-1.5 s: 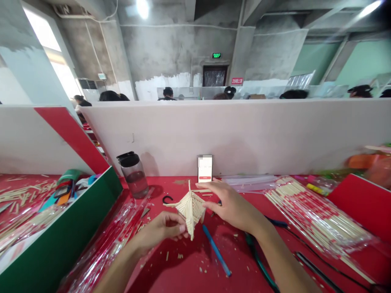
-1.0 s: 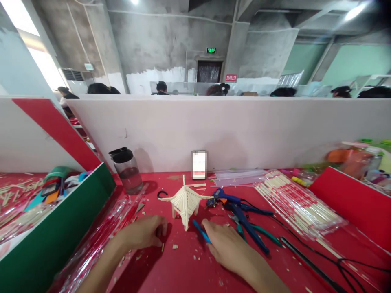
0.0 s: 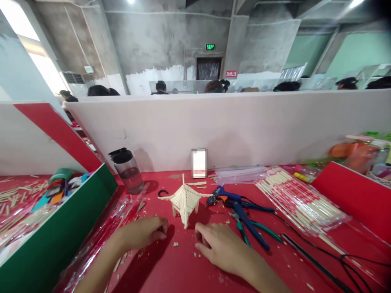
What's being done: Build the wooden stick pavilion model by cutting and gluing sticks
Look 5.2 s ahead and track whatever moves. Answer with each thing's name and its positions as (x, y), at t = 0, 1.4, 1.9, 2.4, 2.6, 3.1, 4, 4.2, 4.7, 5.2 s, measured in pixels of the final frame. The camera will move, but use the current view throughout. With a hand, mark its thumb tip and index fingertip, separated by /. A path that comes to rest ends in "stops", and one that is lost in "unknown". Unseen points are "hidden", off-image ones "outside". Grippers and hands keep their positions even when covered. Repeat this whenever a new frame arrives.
wooden stick pavilion model: (185, 201) (185, 201) (185, 201) (185, 201) (185, 201) (185, 201) (187, 199) (187, 199) (187, 193) (187, 193)
short wooden stick: hidden hidden hidden hidden hidden (189, 246) (193, 215) (192, 215) (202, 217) (205, 237)
left hand: (161, 237)/(164, 240) (126, 243)/(132, 240) unknown
right hand: (200, 245)/(200, 243) (198, 246)/(198, 249) (200, 252)/(201, 255) (200, 266)/(198, 265) (188, 264)/(187, 255) (191, 252)/(188, 258) (193, 218)/(189, 219) (193, 217)/(190, 219) (202, 225)/(203, 224) (204, 237)/(206, 235)

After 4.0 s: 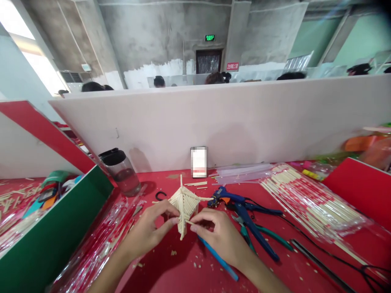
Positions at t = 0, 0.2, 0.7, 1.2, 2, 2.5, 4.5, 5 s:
short wooden stick: (190, 223) (190, 223) (200, 225) (204, 250) (201, 238) (201, 238) (203, 230) (202, 230)
dark blue long-handled cutter: (249, 221) (249, 221) (249, 221) (249, 221) (249, 221) (245, 216) (217, 248) (219, 249)
left hand: (178, 217)/(178, 218) (178, 216)/(179, 219) (174, 206)/(176, 210) (189, 251)/(186, 254) (207, 242)/(202, 254) (209, 244)/(202, 258) (210, 235)/(208, 246) (210, 236)/(209, 247)
right hand: (191, 226)/(186, 227) (190, 225)/(187, 227) (200, 234)/(201, 233) (202, 251)/(205, 247) (243, 199)/(240, 196) (245, 225)/(242, 208) (225, 259)/(211, 236) (227, 258)/(213, 238)

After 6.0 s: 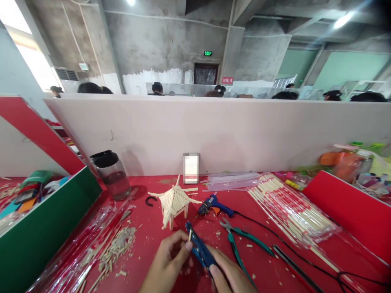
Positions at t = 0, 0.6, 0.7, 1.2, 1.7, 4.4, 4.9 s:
left hand: (196, 240)/(195, 252) (196, 240)/(194, 251) (196, 241)/(195, 252) (196, 243)/(195, 256) (197, 243)/(195, 256) (198, 242)/(193, 258) (198, 241)/(190, 259)
right hand: (208, 261)/(197, 244) (211, 266)/(199, 245) (211, 267)/(200, 245) (211, 266)/(200, 245) (212, 260)/(207, 258) unknown

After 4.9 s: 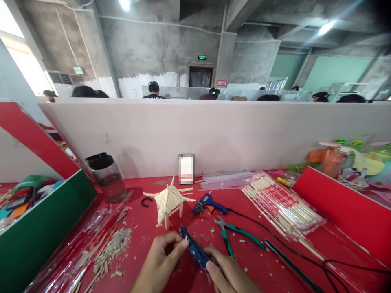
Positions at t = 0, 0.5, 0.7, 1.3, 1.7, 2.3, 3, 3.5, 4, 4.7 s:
short wooden stick: (186, 238) (187, 251) (188, 257) (190, 277) (183, 255) (175, 229) (167, 252) (172, 229) (174, 220) (176, 219)
dark blue long-handled cutter: hidden (201, 241) (228, 220) (242, 216) (245, 221) stops
left hand: (191, 236)/(184, 256) (191, 239)/(188, 252) (192, 242)/(192, 245) (201, 261)/(196, 268) (192, 242)/(189, 248) (169, 224)/(170, 233) (163, 235)/(168, 247) (151, 204)/(147, 213) (158, 221)/(163, 227) (160, 221)/(164, 225)

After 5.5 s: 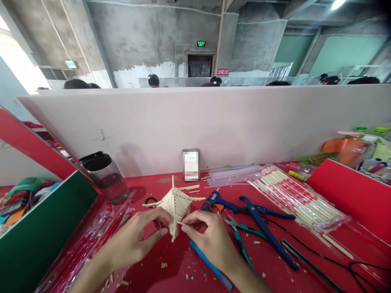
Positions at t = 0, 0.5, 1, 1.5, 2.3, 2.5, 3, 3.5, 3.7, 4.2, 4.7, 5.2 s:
light blue marker pen: (211, 265) (211, 265) (211, 265) (211, 265) (211, 265) (211, 265) (211, 265) (211, 265) (211, 265) (211, 265) (204, 257) (206, 224)
short wooden stick: (181, 224) (180, 222) (181, 222) (180, 222) (176, 223) (176, 223) (174, 223) (174, 223) (173, 222) (177, 224) stops
left hand: (165, 228)/(172, 229) (167, 225)/(172, 229) (169, 222)/(169, 238) (171, 220)/(171, 238) (171, 221)/(169, 236) (170, 223)/(169, 235) (181, 235)/(179, 244) (177, 225)/(177, 235) (177, 224)/(177, 237) (180, 224)/(180, 236) stops
right hand: (182, 227)/(180, 228) (183, 225)/(181, 227) (182, 225)/(181, 227) (179, 225)/(180, 224) (176, 223)/(178, 227) (175, 223)/(178, 226) (174, 224)/(180, 225) (175, 227)/(181, 225) (175, 226)/(182, 224) (186, 223)/(189, 219) (206, 262)/(206, 257) (215, 230)/(204, 225)

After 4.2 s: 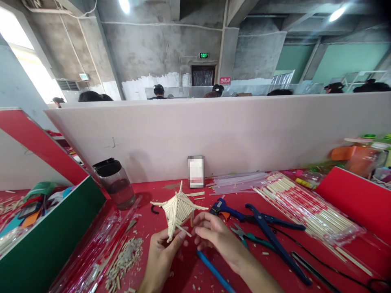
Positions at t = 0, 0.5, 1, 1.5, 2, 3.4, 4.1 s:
light blue marker pen: (215, 272) (213, 265) (213, 230) (200, 223) (200, 223) (199, 230) (199, 230)
right hand: (193, 230)/(196, 226) (213, 272)/(213, 266) (221, 238)/(210, 233) (206, 232)/(205, 235) (203, 231)/(202, 231) (196, 244)/(196, 243) (196, 242)/(196, 241)

